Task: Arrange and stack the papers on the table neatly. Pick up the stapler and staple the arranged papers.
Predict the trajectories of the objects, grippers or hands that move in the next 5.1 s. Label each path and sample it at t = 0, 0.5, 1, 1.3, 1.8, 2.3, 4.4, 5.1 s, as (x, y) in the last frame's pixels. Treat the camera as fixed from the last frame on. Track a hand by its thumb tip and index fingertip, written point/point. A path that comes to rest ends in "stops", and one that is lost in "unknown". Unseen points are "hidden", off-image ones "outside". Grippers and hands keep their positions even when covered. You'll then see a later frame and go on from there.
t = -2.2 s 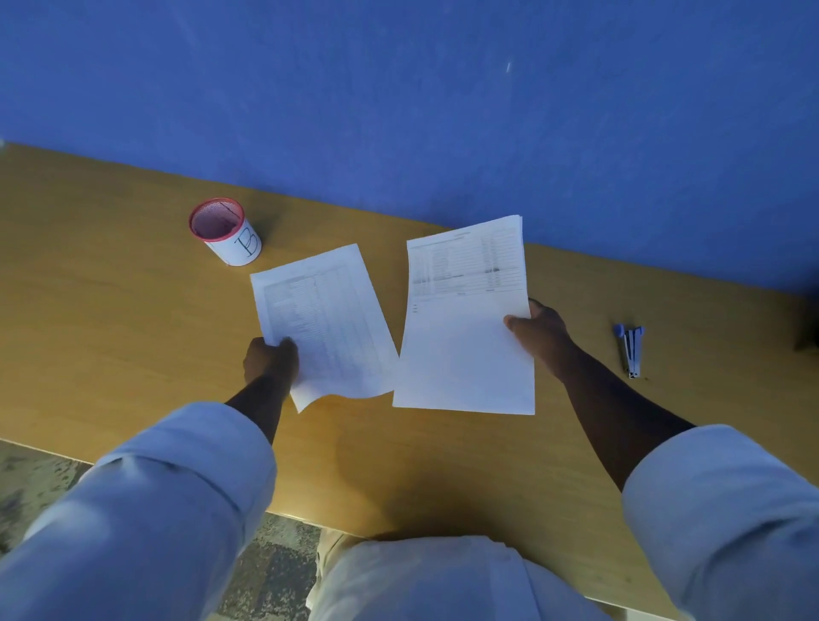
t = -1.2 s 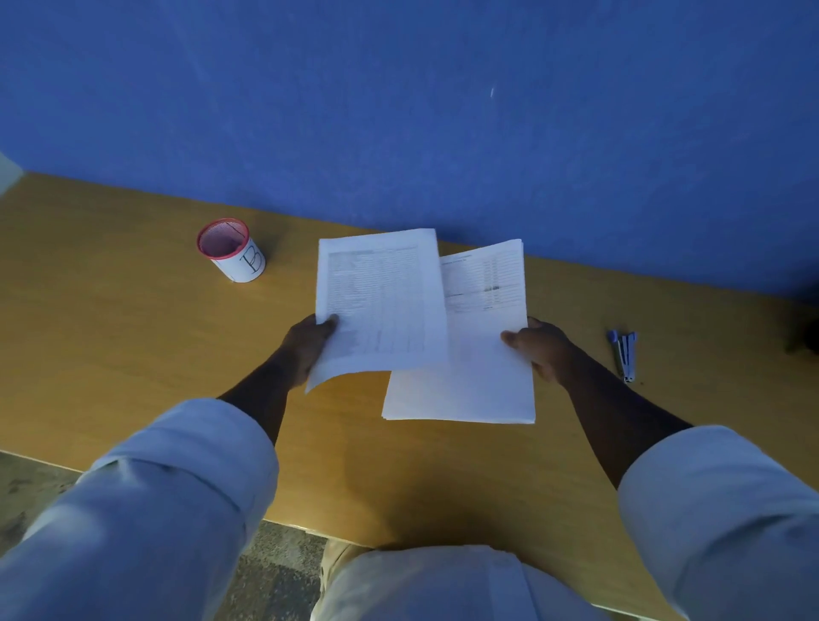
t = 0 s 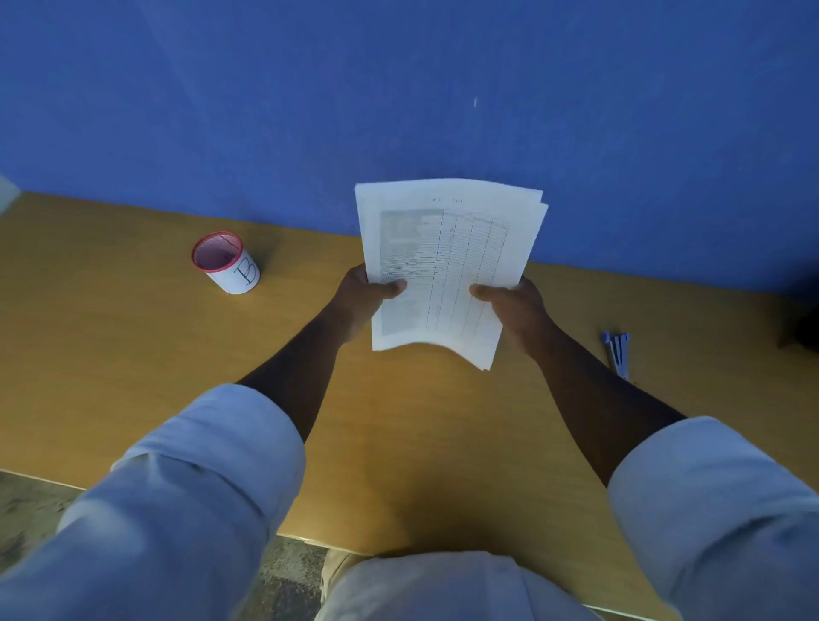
stack of printed papers: (443, 271) (439, 273) (439, 275) (438, 275) (440, 276) (444, 277) (450, 402) (458, 402)
blue stapler: (617, 352) (617, 352) (617, 352) (617, 352) (617, 352) (617, 352) (620, 338) (573, 311)
left hand: (407, 288)/(406, 268) (397, 216)/(405, 234) (357, 194)/(400, 218) (352, 198)/(398, 221) (356, 192)/(399, 217) (414, 230)/(409, 221) (462, 342)/(453, 335) (469, 345)/(460, 337)
right hand: (470, 291)/(476, 271) (473, 290)/(483, 271) (470, 295)/(481, 278) (470, 294)/(482, 277) (470, 298)/(481, 279) (470, 302)/(482, 283) (613, 335)/(642, 356) (574, 309)/(569, 305)

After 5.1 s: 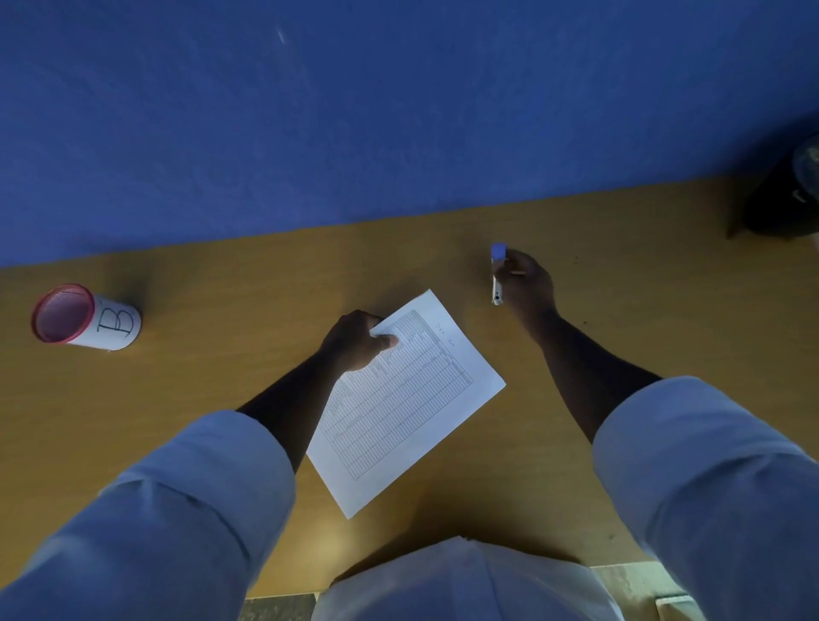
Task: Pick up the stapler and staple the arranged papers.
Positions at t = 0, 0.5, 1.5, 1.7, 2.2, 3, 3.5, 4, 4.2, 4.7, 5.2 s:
stack of printed papers: (401, 402) (394, 406) (388, 412) (388, 412) (387, 414) (388, 413) (389, 414) (388, 418) (389, 418) (388, 417) (381, 418)
blue stapler: (498, 271) (457, 277) (449, 291) (449, 293) (437, 302) (423, 312) (421, 313) (422, 315) (422, 313) (421, 312) (466, 278)
left hand: (395, 337)/(387, 327) (390, 342)/(381, 329) (383, 348)/(373, 337) (382, 350)/(372, 340) (382, 350)/(371, 341) (384, 350)/(372, 344) (385, 352)/(374, 343) (419, 337)/(416, 312) (426, 328)/(424, 315) (419, 330)/(420, 313) (397, 312)/(396, 319)
right hand: (501, 265)/(495, 260) (446, 277)/(449, 289) (432, 305)/(445, 297) (432, 303)/(440, 281) (434, 283)/(423, 273) (414, 323)/(409, 297) (413, 323)/(411, 305) (415, 322)/(410, 308) (416, 321)/(408, 308) (412, 319)/(410, 310) (469, 288)/(461, 283)

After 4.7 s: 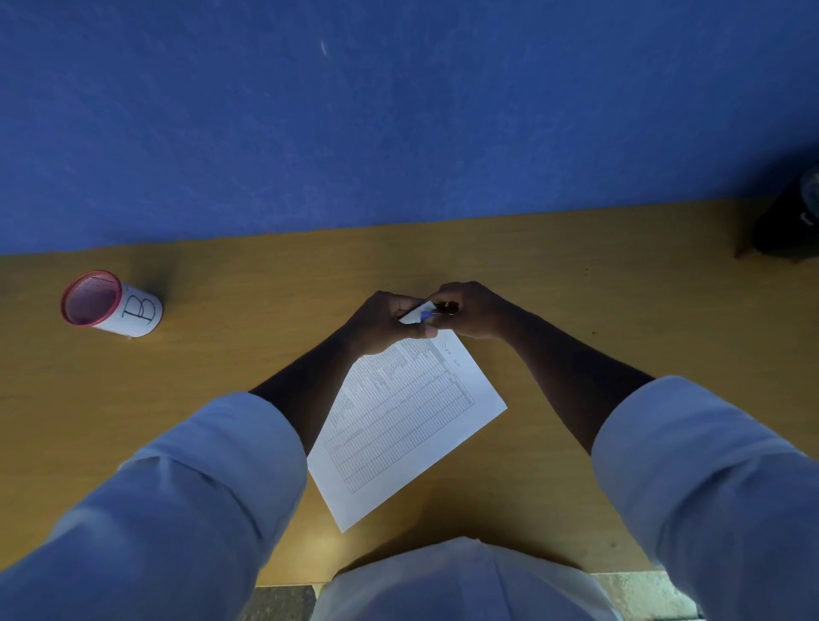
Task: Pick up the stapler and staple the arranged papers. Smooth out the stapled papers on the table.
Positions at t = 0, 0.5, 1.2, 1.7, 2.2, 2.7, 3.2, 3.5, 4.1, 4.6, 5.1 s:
stack of printed papers: (399, 414) (392, 414) (386, 420) (386, 421) (385, 420) (372, 400) (361, 397) (374, 348) (337, 347) (331, 357) (334, 341)
blue stapler: (438, 311) (482, 282) (545, 297) (543, 306) (542, 318) (540, 332) stops
left hand: (433, 331)/(434, 315) (412, 313)/(410, 319) (405, 329)/(403, 321) (402, 319)/(401, 322) (402, 322)/(394, 323) (373, 293)/(370, 295) (325, 281)/(329, 282) (309, 244)/(317, 253) (267, 218)/(285, 217) (273, 225)/(291, 224) (297, 237)/(274, 207)
right hand: (426, 320)/(424, 311) (483, 293)/(474, 288) (540, 299)/(559, 293) (541, 314)/(559, 302) (513, 299)/(545, 292) (375, 311)/(390, 286) (301, 316)/(337, 276) (328, 260)/(333, 270) (304, 239)/(303, 254) (303, 238)/(304, 263) (325, 230)/(326, 240)

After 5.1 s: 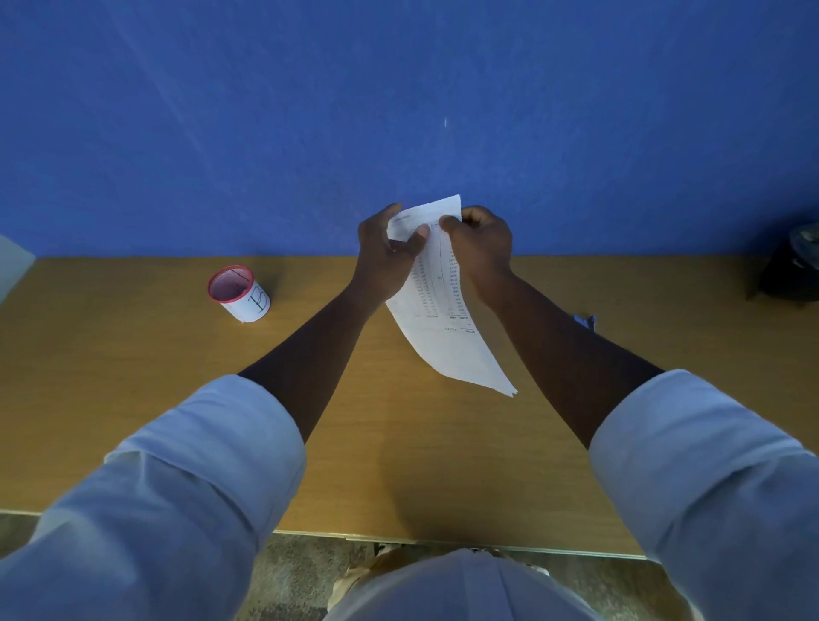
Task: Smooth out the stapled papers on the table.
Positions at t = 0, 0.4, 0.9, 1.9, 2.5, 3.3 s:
stack of printed papers: (438, 301) (427, 284) (427, 268) (432, 324) (434, 357) (431, 366)
left hand: (432, 220)/(408, 209) (446, 268)/(432, 247) (394, 252)/(399, 247) (397, 313)/(393, 308) (385, 350)/(386, 337) (382, 360)/(379, 345)
right hand: (447, 219)/(445, 227) (453, 203)/(460, 214) (457, 210)/(466, 233) (485, 321)/(481, 316) (483, 355)/(485, 350) (488, 365)/(488, 365)

